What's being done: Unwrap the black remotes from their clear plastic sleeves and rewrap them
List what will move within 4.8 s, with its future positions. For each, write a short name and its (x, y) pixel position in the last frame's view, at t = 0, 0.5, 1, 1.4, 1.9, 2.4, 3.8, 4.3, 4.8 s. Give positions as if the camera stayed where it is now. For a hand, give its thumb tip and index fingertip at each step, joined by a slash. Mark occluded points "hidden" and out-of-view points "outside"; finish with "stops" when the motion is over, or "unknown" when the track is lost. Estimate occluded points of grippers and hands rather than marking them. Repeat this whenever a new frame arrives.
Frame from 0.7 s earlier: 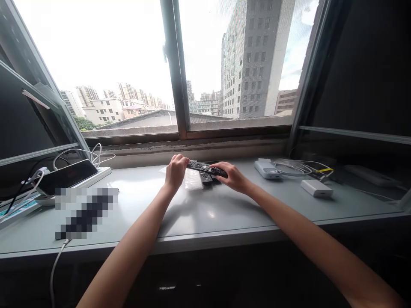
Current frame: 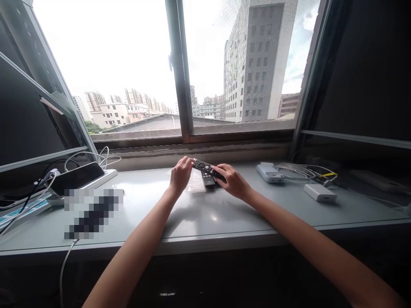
black remote control: (208, 170) (207, 170) (201, 158) (170, 168) (180, 163) (185, 153) (184, 157) (182, 162) (181, 161)
clear plastic sleeve: (189, 163) (178, 164) (180, 146) (155, 154) (171, 143) (182, 143) (180, 155) (177, 160) (176, 158)
left hand: (191, 164)/(194, 164) (200, 168)/(202, 171) (187, 157)/(180, 152) (156, 158)/(171, 154) (175, 153)/(185, 153) (181, 154)/(193, 154) (182, 158)/(185, 158) (181, 160)/(182, 162) (180, 160)/(184, 158)
right hand: (217, 178)/(209, 168) (216, 179)/(209, 166) (211, 169)/(206, 159) (177, 183)/(171, 168) (181, 182)/(181, 164) (188, 169)/(187, 160) (196, 161)/(196, 160) (200, 165)/(197, 168) (195, 176)/(185, 166)

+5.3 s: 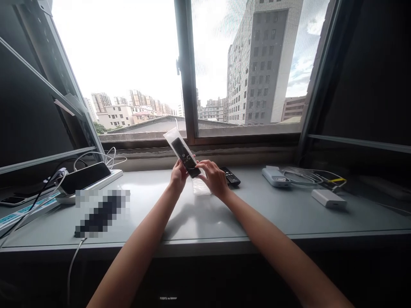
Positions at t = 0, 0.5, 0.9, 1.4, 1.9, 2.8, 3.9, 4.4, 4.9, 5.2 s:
black remote control: (185, 157) (190, 157) (193, 155) (198, 152) (185, 153) (177, 175) (165, 184) (166, 180) (151, 184) (149, 186)
clear plastic sleeve: (182, 151) (187, 153) (192, 152) (198, 152) (187, 156) (176, 176) (164, 187) (161, 183) (148, 188) (147, 188)
clear plastic sleeve: (201, 187) (201, 187) (201, 187) (201, 187) (201, 187) (201, 187) (201, 187) (192, 182) (186, 182) (194, 162)
left hand: (184, 159)/(189, 156) (190, 159)/(194, 157) (196, 160)/(198, 158) (205, 165)/(204, 160) (193, 158)/(195, 157) (177, 171)/(176, 174) (192, 176)/(188, 183) (171, 177)/(173, 173) (158, 173)/(157, 172) (190, 165)/(194, 175)
right hand: (199, 177)/(196, 170) (199, 175)/(200, 172) (204, 174)/(196, 166) (212, 171)/(204, 156) (204, 169)/(197, 164) (205, 173)/(198, 169) (198, 199)/(193, 191) (200, 191)/(198, 194) (205, 184)/(198, 186) (217, 162)/(211, 159)

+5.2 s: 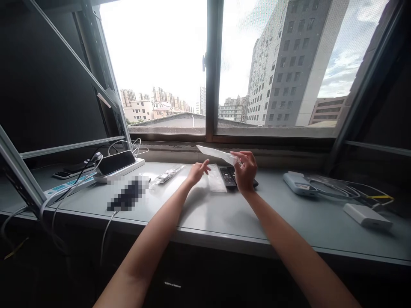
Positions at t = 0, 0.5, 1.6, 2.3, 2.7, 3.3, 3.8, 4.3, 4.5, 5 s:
black remote control: (254, 181) (254, 181) (254, 181) (254, 181) (254, 181) (249, 176) (246, 174) (216, 162) (210, 170) (212, 169)
clear plastic sleeve: (217, 155) (206, 162) (202, 159) (204, 161) (210, 161) (191, 158) (189, 158) (182, 156) stops
left hand: (206, 160)/(209, 170) (197, 155)/(214, 156) (195, 151)/(207, 153) (201, 157)/(208, 157) (210, 158)/(215, 159) (188, 155)/(192, 154) (184, 155)/(190, 153) (176, 153)/(182, 151) stops
right hand: (235, 159)/(229, 155) (217, 175)/(206, 172) (217, 178)/(204, 174) (219, 174)/(211, 164) (223, 171)/(217, 162) (242, 165)/(243, 161) (248, 179)/(248, 176) (223, 168)/(218, 161) (217, 176)/(212, 170) (218, 175)/(214, 168)

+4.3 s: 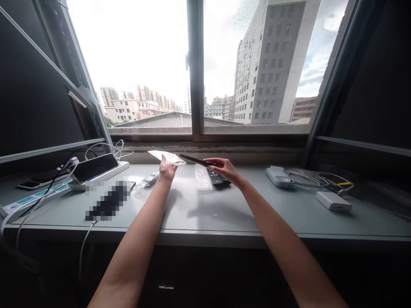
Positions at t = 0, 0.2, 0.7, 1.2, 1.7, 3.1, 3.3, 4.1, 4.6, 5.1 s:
black remote control: (200, 162) (195, 170) (196, 169) (195, 165) (189, 174) (197, 162) (204, 156) (190, 154) (196, 153) (196, 149)
clear plastic sleeve: (167, 157) (166, 159) (166, 157) (172, 153) (171, 154) (195, 152) (203, 152) (190, 155) (196, 155) (197, 153)
left hand: (162, 155)/(168, 152) (160, 155)/(168, 152) (164, 154)/(169, 151) (174, 152)/(183, 150) (170, 155)/(181, 155) (191, 157)/(205, 160) unknown
right hand: (209, 167)/(204, 161) (203, 176)/(198, 170) (204, 174)/(200, 168) (203, 174)/(199, 165) (194, 188)/(190, 169) (201, 175)/(200, 160) (206, 173)/(206, 154) (208, 172)/(197, 159) (208, 169)/(200, 161) (208, 167)/(202, 161)

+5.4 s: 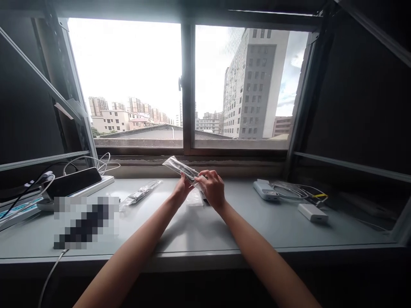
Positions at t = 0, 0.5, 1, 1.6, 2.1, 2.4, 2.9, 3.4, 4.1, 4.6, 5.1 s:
black remote control: (183, 169) (181, 189) (169, 190) (158, 192) (152, 195) stops
clear plastic sleeve: (184, 171) (183, 191) (169, 193) (155, 195) (149, 198) stops
clear plastic sleeve: (195, 197) (195, 197) (195, 197) (195, 197) (195, 197) (182, 195) (176, 185) (171, 185) (182, 188) stops
left hand: (184, 172)/(195, 171) (174, 184)/(176, 184) unknown
right hand: (198, 181)/(194, 180) (195, 191)/(187, 193) (198, 192)/(191, 196) (198, 194)/(193, 199) (189, 205)/(187, 204) (192, 191)/(191, 194) (190, 191)/(194, 191) (189, 194)/(188, 196) (197, 191)/(190, 189) (201, 189)/(190, 187) (200, 190)/(187, 186)

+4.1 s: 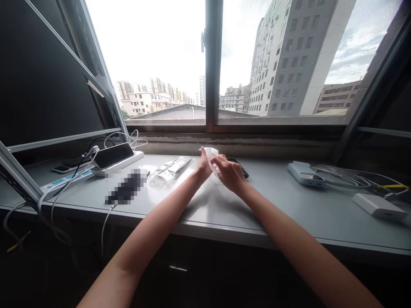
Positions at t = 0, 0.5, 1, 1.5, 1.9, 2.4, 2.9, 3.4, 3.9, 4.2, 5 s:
clear plastic sleeve: (211, 159) (212, 159) (213, 158) (206, 156) (199, 153) (201, 151) (205, 149) (204, 148) (200, 148) (201, 150) (188, 149)
left hand: (202, 145)/(222, 153) (207, 145)/(221, 153) (208, 146)/(220, 155) (194, 145)/(218, 145) (187, 142)/(202, 141) (188, 143)/(207, 140) (191, 144)/(213, 142) (198, 146)/(216, 146) (196, 145)/(212, 146) (194, 147)/(210, 146) (181, 148)/(193, 146)
right hand: (220, 167)/(213, 165) (225, 166)/(214, 163) (224, 167)/(210, 162) (220, 168)/(209, 165) (218, 171)/(208, 169) (222, 168)/(209, 164) (221, 163)/(211, 162) (220, 164)/(211, 161) (223, 164)/(212, 160) (223, 164)/(213, 159) (237, 167)/(237, 164)

